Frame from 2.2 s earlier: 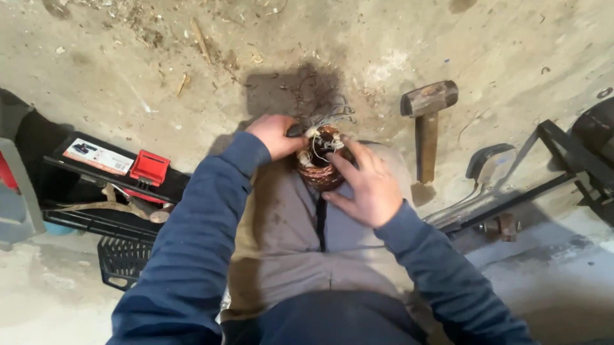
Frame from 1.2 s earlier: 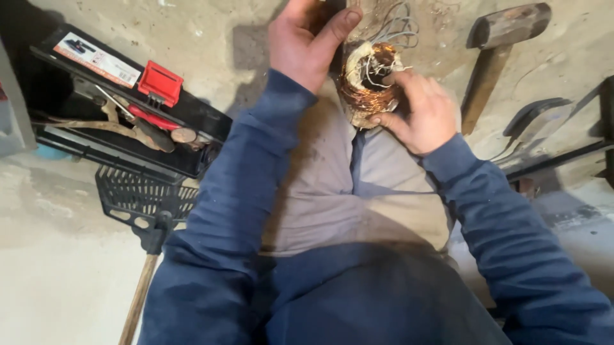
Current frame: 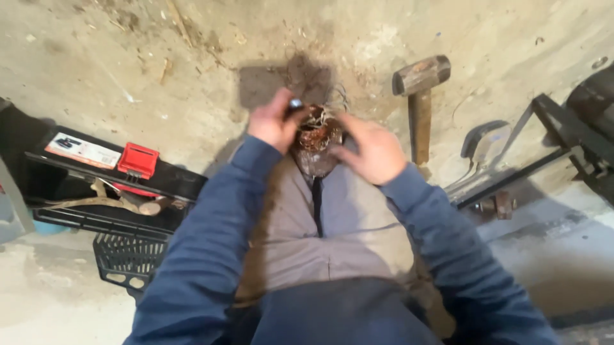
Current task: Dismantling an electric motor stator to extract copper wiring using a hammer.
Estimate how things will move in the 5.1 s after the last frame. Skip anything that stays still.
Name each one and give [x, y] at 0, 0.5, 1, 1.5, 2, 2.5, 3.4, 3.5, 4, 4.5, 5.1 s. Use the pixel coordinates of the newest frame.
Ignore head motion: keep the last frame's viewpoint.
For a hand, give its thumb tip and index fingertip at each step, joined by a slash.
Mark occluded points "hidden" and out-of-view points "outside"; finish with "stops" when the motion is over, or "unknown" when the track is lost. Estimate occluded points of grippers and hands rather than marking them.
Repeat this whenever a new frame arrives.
wooden-handled club hammer: [420, 98] [425, 96] [343, 113] [408, 116] [400, 124] [419, 127] [420, 122] [419, 124] [416, 114] stops
steel chisel: [295, 106] [310, 98] [302, 99] [295, 99] [287, 100] [299, 145] [277, 100] [289, 114] [317, 131] [284, 83] [294, 106]
left hand: [307, 107]/[297, 99] [319, 107]/[312, 97] [323, 111]/[310, 101] [323, 115]/[313, 104] [304, 106]/[300, 96] [307, 160]/[305, 138] [281, 107]/[286, 89] [288, 118]/[295, 100] [305, 133]/[317, 115] [297, 94]/[302, 88] [306, 111]/[310, 107]
right hand: [337, 145]/[342, 109] [415, 122]/[432, 108] [363, 147]/[372, 83] [398, 155]/[427, 95] [387, 156]/[418, 112] [412, 147]/[427, 119] [411, 144]/[429, 117] [412, 145]/[429, 119] [409, 139]/[422, 120] [413, 137]/[424, 122] [413, 140]/[423, 127]

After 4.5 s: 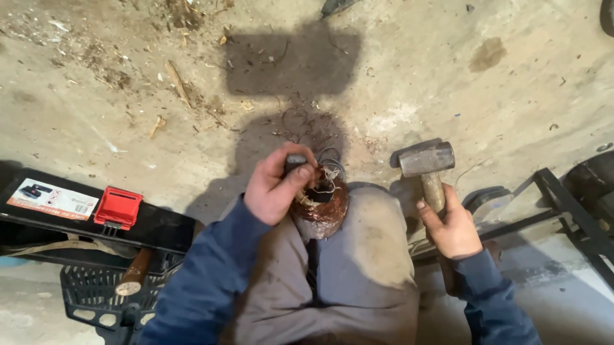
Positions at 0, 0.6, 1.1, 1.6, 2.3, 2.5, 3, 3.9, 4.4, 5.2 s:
motor stator with copper windings: [320, 202] [320, 202] [320, 202] [320, 202] [320, 202] [320, 202] [309, 219] [305, 210] [288, 297] outside
wooden-handled club hammer: [432, 186] [430, 188] [411, 188] [416, 233] [346, 247] [403, 255] [426, 193] [435, 181] [496, 227] [496, 227]
steel chisel: [296, 161] [303, 178] [318, 186] [322, 188] [319, 179] [318, 177] [289, 220] hidden hidden outside
left hand: [309, 174]/[314, 167] [315, 185]/[320, 180] [327, 196]/[331, 184] [328, 192]/[335, 177] [327, 186]/[329, 170] [325, 182]/[324, 168] [300, 233]/[300, 208] [304, 259]/[301, 244] outside outside
right hand: [420, 205]/[430, 187] [418, 207]/[429, 191] [400, 206]/[409, 189] [410, 249]/[433, 215] [369, 255]/[393, 223] [391, 261]/[419, 231] [417, 204]/[422, 184] [418, 189]/[443, 170] [313, 317]/[310, 287] outside

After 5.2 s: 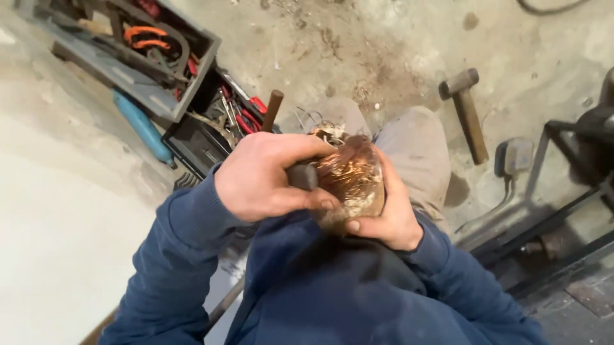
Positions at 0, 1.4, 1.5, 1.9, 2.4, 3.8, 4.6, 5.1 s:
motor stator with copper windings: [347, 182] [341, 216] [346, 218] [361, 219] [377, 210] [402, 212] [384, 212] [351, 192]
steel chisel: [303, 176] [286, 196] [291, 199] [285, 212] [286, 204] [289, 206] [282, 183] [286, 178]
left hand: [329, 195]/[328, 148] [314, 210]/[313, 184] [316, 216]/[316, 187] [301, 244]/[315, 194] [314, 223]/[314, 192] [313, 225]/[315, 202] [299, 207]/[309, 171] [329, 188]/[333, 168]
right hand: [350, 222]/[356, 142] [372, 238]/[331, 197] [372, 236]/[332, 196] [377, 231]/[342, 192] [410, 211]/[378, 182] [414, 222]/[388, 183] [414, 244]/[395, 181] [356, 227]/[367, 162]

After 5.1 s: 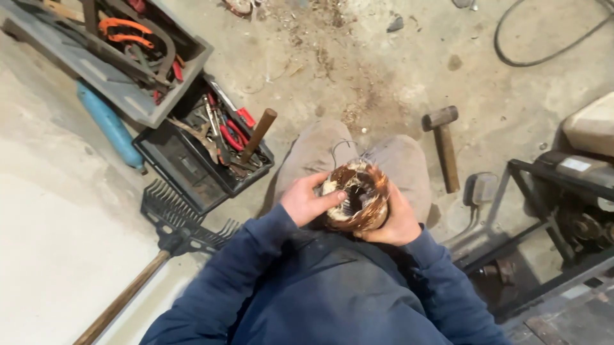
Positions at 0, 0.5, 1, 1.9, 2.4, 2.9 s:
motor stator with copper windings: [356, 198] [345, 198] [338, 211] [368, 157] [382, 134] outside
steel chisel: [306, 181] [303, 176] [291, 168] hidden hidden hidden
curved piece of copper winding: hidden hidden hidden [228, 4] [260, 43] hidden
left hand: [338, 193]/[338, 174] [324, 186]/[322, 165] [320, 177]/[327, 173] [257, 29]/[244, 10] [259, 60]/[259, 58] unknown
right hand: [357, 233]/[374, 171] [344, 232]/[370, 169] [325, 235]/[349, 177] unknown

